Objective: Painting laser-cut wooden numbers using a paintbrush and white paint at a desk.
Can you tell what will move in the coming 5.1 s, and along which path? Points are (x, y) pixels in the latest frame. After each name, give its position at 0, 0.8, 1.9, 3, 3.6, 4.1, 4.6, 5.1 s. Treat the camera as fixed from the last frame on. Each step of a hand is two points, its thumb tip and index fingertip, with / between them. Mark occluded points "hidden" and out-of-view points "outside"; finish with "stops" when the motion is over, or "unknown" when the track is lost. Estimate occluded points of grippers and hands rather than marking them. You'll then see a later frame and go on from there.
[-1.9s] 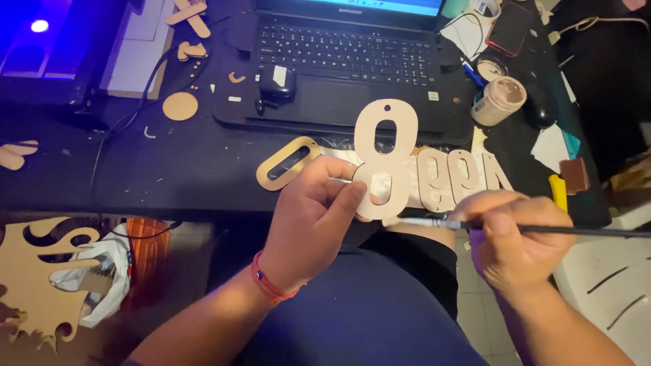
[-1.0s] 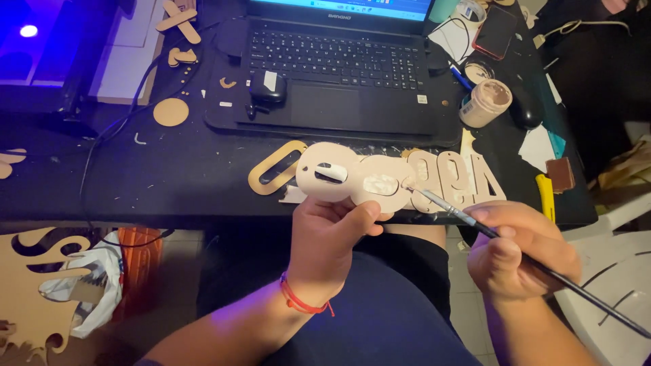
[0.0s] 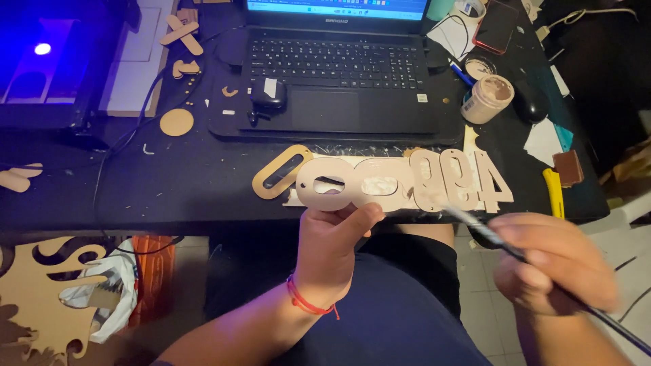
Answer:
painted wooden number 8: (354, 184) (374, 179) (344, 210) (341, 224) (340, 225) (346, 225) (350, 217) (359, 214)
black-handled paintbrush: (539, 270) (469, 195) (554, 220) (531, 225) (535, 234) (533, 225) (520, 242) (522, 241)
left hand: (377, 208)/(376, 199) (405, 222)/(387, 195) (344, 262)/(301, 195) (346, 275)/(299, 212) (342, 276)/(294, 211) (350, 275)/(302, 213) (360, 260)/(306, 213) (369, 254)/(314, 214)
right hand: (531, 275)/(528, 257) (423, 194)/(453, 183) (617, 243)/(585, 220) (536, 234)/(526, 211) (575, 241)/(548, 225) (575, 231)/(554, 215) (563, 247)/(546, 239) (546, 243)/(528, 231)

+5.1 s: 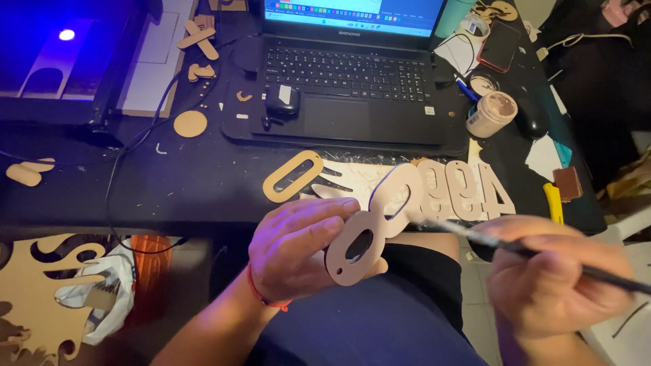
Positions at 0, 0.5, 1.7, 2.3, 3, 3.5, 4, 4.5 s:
painted wooden number 8: (375, 223) (374, 220) (375, 223) (374, 224) (365, 229) (363, 238) (362, 254) (357, 260)
black-handled paintbrush: (534, 254) (530, 280) (520, 283) (544, 257) (544, 259) (558, 259) (565, 247) (560, 253)
left hand: (382, 263)/(335, 221) (383, 266)/(331, 219) (375, 258)/(343, 231) (372, 260)/(343, 232) (373, 277)/(317, 224) (365, 293)/(311, 226) (356, 315)/(309, 229) (348, 319)/(306, 234)
right hand: (559, 257)/(539, 244) (539, 279)/(512, 262) (539, 293)/(522, 270) (605, 277)/(579, 263) (574, 257)/(546, 245) (598, 259)/(568, 247) (614, 239)/(578, 233) (602, 240)/(573, 239)

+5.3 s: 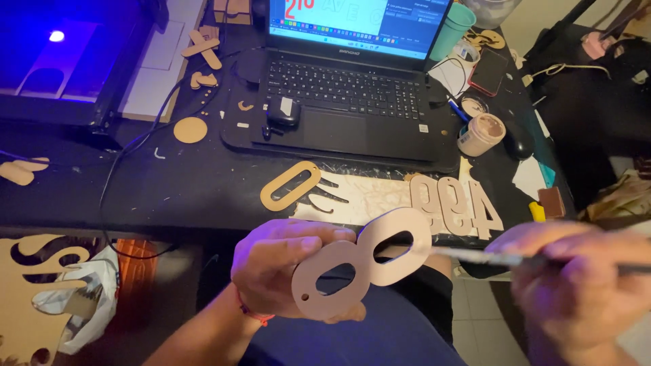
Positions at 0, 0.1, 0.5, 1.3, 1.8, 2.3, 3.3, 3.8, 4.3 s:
painted wooden number 8: (362, 263) (363, 260) (362, 253) (361, 249) (362, 250) (362, 259) stops
black-handled paintbrush: (544, 262) (525, 291) (520, 301) (510, 297) (518, 280) (482, 306) (479, 303) (487, 312) (487, 308)
left hand: (359, 320)/(312, 241) (360, 316)/(315, 242) (366, 305)/(314, 238) (367, 297)/(312, 236) (367, 300)/(316, 239) (361, 307)/(318, 239) (363, 312)/(322, 248) (366, 307)/(321, 248) (367, 309)/(324, 250)
right hand: (585, 262)/(565, 251) (557, 289)/(533, 280) (543, 301)/(520, 292) (547, 303)/(525, 289) (583, 296)/(553, 278) (516, 347)/(538, 344) (512, 319)/(512, 319) (524, 360)/(525, 342) (520, 333)/(527, 327)

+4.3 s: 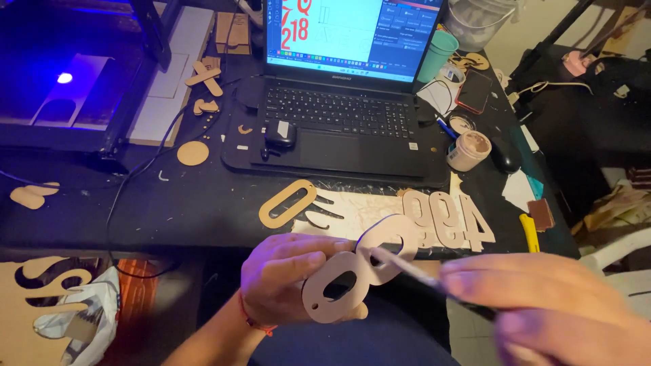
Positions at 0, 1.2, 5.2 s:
painted wooden number 8: (361, 267) (361, 262) (357, 210)
black-handled paintbrush: (473, 307) (512, 285) hidden
left hand: (364, 314)/(322, 257) (367, 307)/(323, 256) (339, 189)/(353, 176)
right hand: (503, 330)/(508, 323) (508, 282)/(500, 273) unknown

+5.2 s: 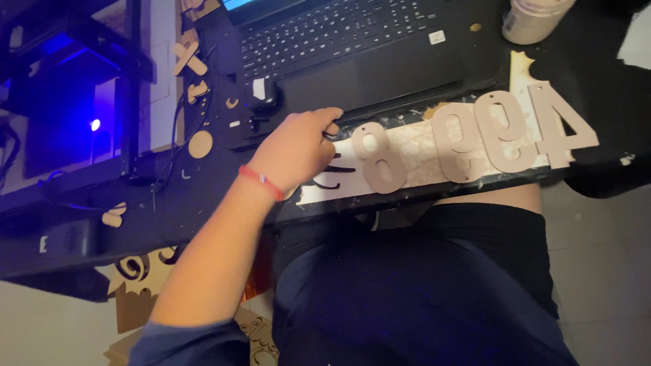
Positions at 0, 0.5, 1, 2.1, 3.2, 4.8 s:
painted wooden number 4: (559, 124) (559, 124) (559, 124) (630, 114) (402, 176) (362, 201)
left hand: (326, 143)/(345, 118) (393, 171)/(396, 161) (439, 174)/(425, 183) (603, 202)/(583, 153) (372, 266)/(397, 248) (316, 234)/(412, 234)

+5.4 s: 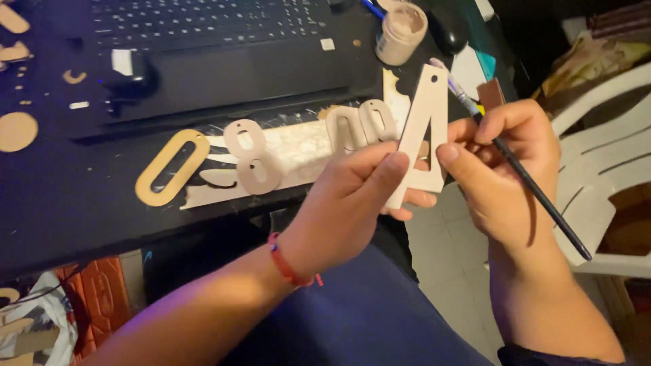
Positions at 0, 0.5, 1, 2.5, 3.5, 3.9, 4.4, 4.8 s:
black-handled paintbrush: (511, 160) (481, 127) (472, 119) outside (548, 138) (565, 147) outside outside
painted wooden number 4: (423, 137) (430, 124) (419, 127) (419, 127) (419, 127) (419, 127) hidden hidden
painted wooden number 9: (378, 122) (378, 122) (378, 122) (553, 110) (463, 123) (479, 128) (597, 111) (595, 89)
painted wooden number 6: (345, 133) (345, 133) (345, 133) (345, 133) (347, 147) (352, 147) (448, 84) (425, 86)
left hand: (405, 155)/(430, 168) (396, 179)/(387, 103) (399, 178)/(396, 103) (501, 204)/(471, 162) (363, 201)/(347, 117) (365, 194)/(365, 104) (496, 203)/outside (426, 215)/outside
right hand: (447, 147)/(486, 137) (446, 119)/(463, 118) (451, 113)/(466, 115) (625, 122)/outside (492, 121)/(530, 118) (510, 127)/(549, 124) outside outside

